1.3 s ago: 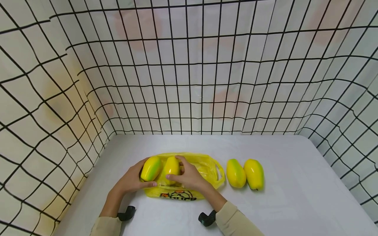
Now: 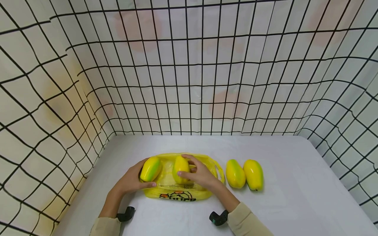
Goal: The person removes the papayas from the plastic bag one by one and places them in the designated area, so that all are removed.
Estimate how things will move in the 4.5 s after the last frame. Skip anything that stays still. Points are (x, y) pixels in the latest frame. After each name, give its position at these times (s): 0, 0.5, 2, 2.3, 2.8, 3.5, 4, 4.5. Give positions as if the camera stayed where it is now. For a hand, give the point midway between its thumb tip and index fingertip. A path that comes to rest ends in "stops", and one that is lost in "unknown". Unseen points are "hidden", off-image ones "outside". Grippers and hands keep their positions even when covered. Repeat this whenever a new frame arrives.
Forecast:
yellow-green papaya: (181, 169) (186, 168) (198, 167) (201, 167) (208, 167) (216, 166) (226, 164) (235, 164)
right hand: (183, 163) (188, 162) (201, 160) (204, 160) (211, 160) (219, 160) (229, 158) (239, 157)

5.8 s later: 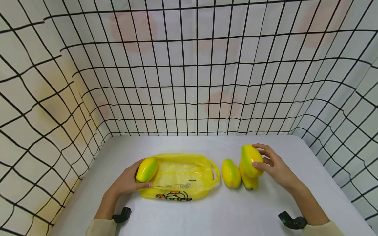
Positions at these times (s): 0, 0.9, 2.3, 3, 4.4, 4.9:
yellow-green papaya: (252, 161) (264, 163) (268, 173) stops
right hand: (254, 153) (266, 155) (270, 165) (269, 165) (275, 155) (265, 152)

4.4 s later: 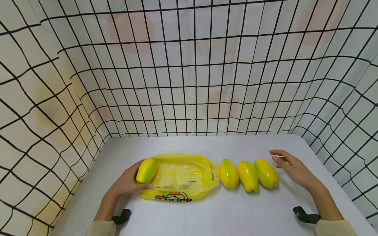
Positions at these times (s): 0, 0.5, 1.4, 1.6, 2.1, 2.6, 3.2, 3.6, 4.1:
right hand: (274, 155) (264, 151) (235, 150) (230, 151) (219, 152) (204, 154) (188, 157) (174, 160) (161, 162)

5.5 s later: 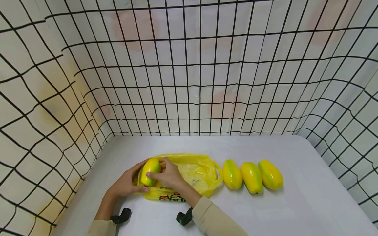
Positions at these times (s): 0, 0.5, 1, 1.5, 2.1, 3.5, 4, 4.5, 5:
yellow-green papaya: (151, 172) (158, 169) (165, 167) (173, 167) (184, 166) (203, 161) (213, 160) (223, 160) (234, 159)
right hand: (156, 166) (162, 162) (168, 160) (176, 160) (187, 158) (206, 153) (216, 151) (226, 152) (237, 149)

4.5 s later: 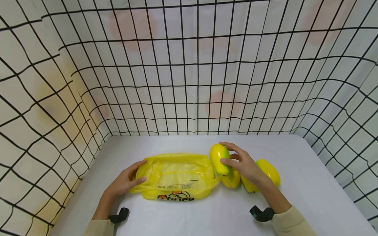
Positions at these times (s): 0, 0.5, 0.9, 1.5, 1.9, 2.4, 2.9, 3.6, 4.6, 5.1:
yellow-green papaya: (220, 159) (231, 158) (239, 158) (251, 156) (260, 156) (269, 157) (280, 159) (286, 163) (284, 171) (285, 172)
right hand: (223, 151) (234, 148) (242, 148) (255, 147) (264, 146) (272, 146) (284, 148) (287, 152) (284, 159) (285, 160)

